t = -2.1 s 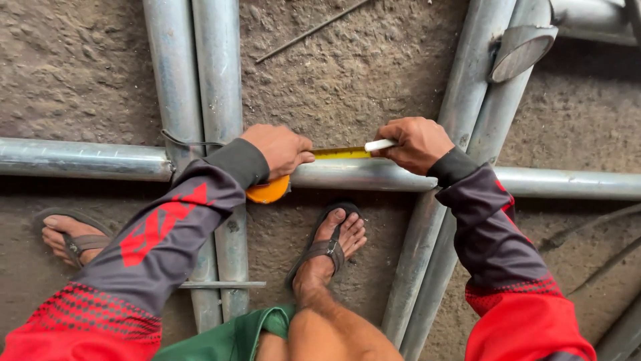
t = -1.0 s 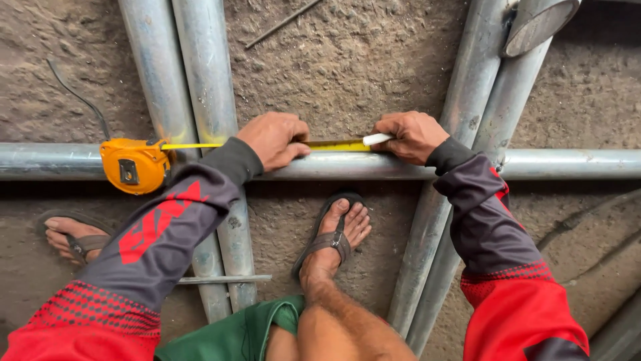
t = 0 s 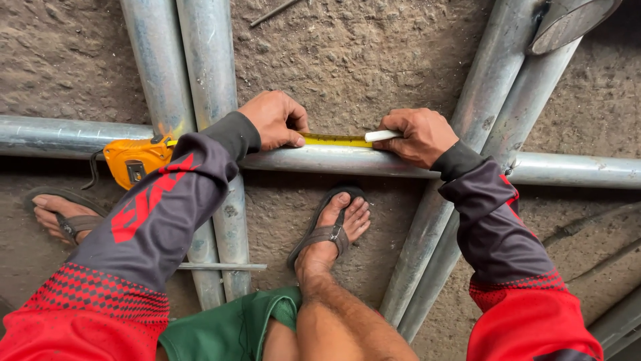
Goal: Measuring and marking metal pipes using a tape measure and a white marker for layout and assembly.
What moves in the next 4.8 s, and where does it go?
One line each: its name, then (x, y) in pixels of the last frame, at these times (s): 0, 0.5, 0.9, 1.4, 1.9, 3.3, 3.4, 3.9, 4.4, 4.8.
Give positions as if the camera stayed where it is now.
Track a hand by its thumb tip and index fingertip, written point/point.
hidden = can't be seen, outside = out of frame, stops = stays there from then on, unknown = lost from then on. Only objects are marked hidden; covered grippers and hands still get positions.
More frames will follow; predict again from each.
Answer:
white marker stick: (382, 135) (381, 135) (382, 136) (390, 155) (367, 151) (399, 159) (399, 157) (394, 159) (416, 180) (352, 159)
right hand: (373, 141)/(382, 139) (376, 140)/(384, 139) (376, 142)/(383, 138) (362, 136)/(352, 146) (340, 140)/(347, 138) (373, 146)/(378, 141) (372, 144)/(377, 141) (367, 146)/(372, 145) (381, 187)/(381, 186) (330, 148)/(333, 140)

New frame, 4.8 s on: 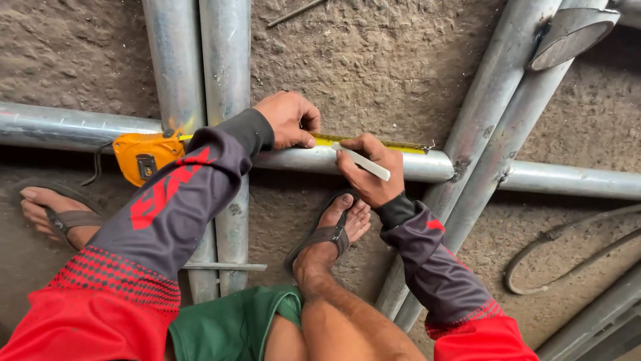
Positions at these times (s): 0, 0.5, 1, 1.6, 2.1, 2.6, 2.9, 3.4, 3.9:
orange tape measure with yellow blade: (145, 157) (147, 158) (146, 163) (143, 155) (134, 146) stops
white marker stick: (364, 162) (356, 160) (360, 167) (400, 153) (403, 151) (403, 151) (404, 151) (348, 163) (335, 161)
left hand: (315, 144)/(316, 139) (314, 142)/(316, 137) (315, 143)/(317, 137) (314, 142)/(317, 137) (289, 141)/(297, 133) stops
right hand: (342, 151)/(346, 144) (334, 146)/(335, 145) (347, 202)/(342, 204) (380, 145)/(380, 141) (381, 145)/(383, 142) (381, 146)/(382, 142) (382, 145)/(384, 133) (321, 148)/(326, 141) (316, 145)/(318, 142)

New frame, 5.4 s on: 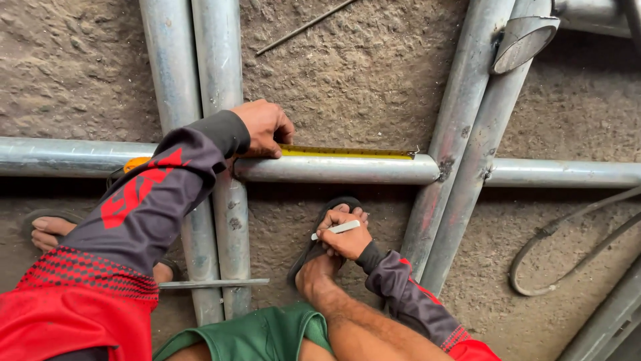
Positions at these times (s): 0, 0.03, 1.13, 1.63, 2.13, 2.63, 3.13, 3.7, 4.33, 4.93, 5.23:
white marker stick: (339, 229) (339, 228) (362, 222) (340, 223) (332, 218) (327, 215) (328, 214) (329, 213) (420, 182) (404, 170) (405, 171)
right hand: (318, 235)/(321, 236) (318, 233)/(322, 236) (351, 210)/(356, 172) (327, 211)/(330, 168) (318, 209)/(315, 168) (314, 209)/(305, 169) (316, 207)/(306, 169) (317, 206)/(306, 169) (395, 167)/(394, 160) (384, 156)/(388, 155) (385, 158)/(388, 157)

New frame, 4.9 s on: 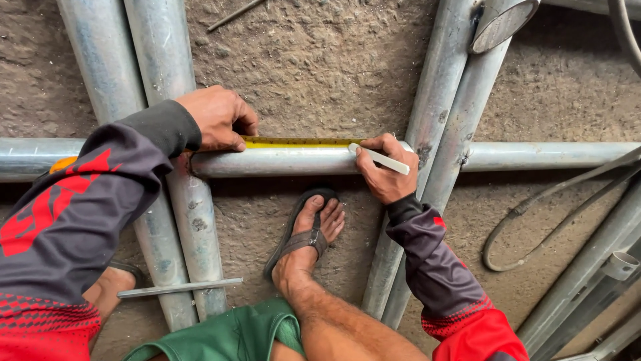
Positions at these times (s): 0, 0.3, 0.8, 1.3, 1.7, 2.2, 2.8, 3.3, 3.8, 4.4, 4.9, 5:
orange tape measure with yellow blade: (64, 164) (64, 164) (65, 164) (64, 163) (63, 163) (65, 163) (69, 166) (63, 165) (77, 168) (112, 162) stops
white marker stick: (382, 159) (382, 161) (386, 161) (367, 168) (381, 160) (380, 160) (414, 170) (395, 163) (401, 258) (399, 265) (398, 255) (398, 250)
left hand: (246, 145)/(251, 139) (246, 144)/(252, 138) (246, 143)/(253, 138) (246, 143)/(254, 138) (246, 144)/(252, 138) (247, 144)/(254, 139) (248, 144)/(255, 138) (245, 144)/(252, 139) (248, 142)/(257, 134) (269, 138)/(279, 129) (269, 139)/(274, 131) (269, 133)/(274, 129)
right hand: (360, 145)/(364, 144) (361, 147)/(365, 146) (366, 145)/(369, 142) (347, 154)/(351, 149) (359, 144)/(363, 144) (357, 145)/(362, 145) (385, 178)/(388, 181) (375, 151)/(378, 146) (407, 281)/(404, 285) (376, 279)/(378, 280) (377, 267)/(376, 266) (376, 257)/(374, 254)

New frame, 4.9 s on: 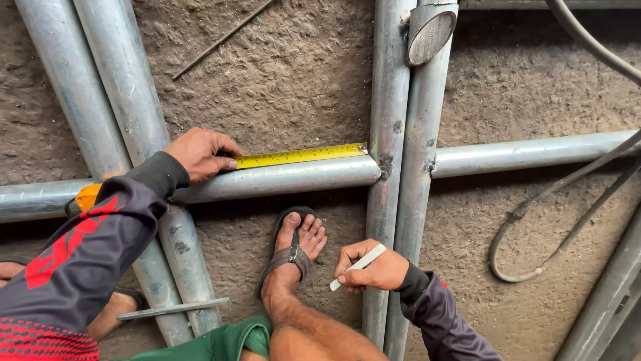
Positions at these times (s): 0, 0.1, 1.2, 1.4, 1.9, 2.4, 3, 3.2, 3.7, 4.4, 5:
orange tape measure with yellow blade: (88, 198) (87, 197) (117, 197) (117, 198) (117, 198) (117, 199) (117, 199) (118, 199) (99, 207) outside outside
white marker stick: (360, 266) (358, 260) (353, 149) (352, 148) (354, 149) (354, 145) (336, 147) (337, 148) (357, 114) (271, 211) (203, 218)
left hand: (235, 164)/(242, 157) (233, 159)/(239, 155) (91, 106)/(86, 117) (92, 107)/(86, 118) (93, 107)/(88, 119) (92, 107)/(88, 119) (93, 108)/(88, 120) (93, 108)/(88, 119) (62, 153)/(76, 169) outside outside
right hand: (338, 279)/(339, 278) (336, 269)/(336, 266) (329, 159)/(336, 161) (327, 159)/(335, 160) (323, 160)/(334, 163) (320, 155)/(332, 159) (312, 160)/(318, 162) (311, 163)/(319, 164) (339, 102)/(331, 118) (256, 184)/(254, 205) (200, 193)/(195, 210)

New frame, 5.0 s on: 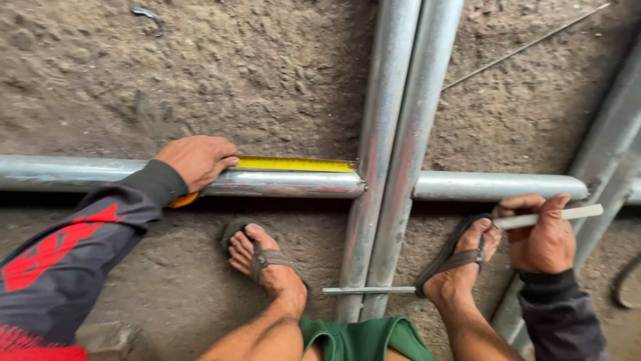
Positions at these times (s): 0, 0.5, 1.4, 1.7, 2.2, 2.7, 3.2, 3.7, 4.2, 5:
orange tape measure with yellow blade: (183, 200) (197, 206) (272, 284) (278, 281) (284, 277) (579, 160) (607, 200) (578, 194) stops
white marker stick: (549, 217) outside (523, 151) (520, 155) (536, 148) (572, 114) (567, 166) (540, 162) stops
left hand: (235, 160)/(224, 165) (207, 145)/(208, 161) (238, 241)/(250, 258) (245, 237)/(261, 253) (248, 235)/(261, 251) (549, 119)/(521, 113) (455, 146)/(445, 142) (430, 158)/(425, 155) (436, 161)/(431, 156) (435, 161)/(431, 156)
right hand: (565, 197)/(512, 208) (637, 202)/(632, 206) (493, 161)/(504, 163) (490, 163)/(504, 166) (505, 152)/(511, 158) (553, 135)/(526, 123) (575, 172)/(566, 171) (546, 169)/(531, 162) stops

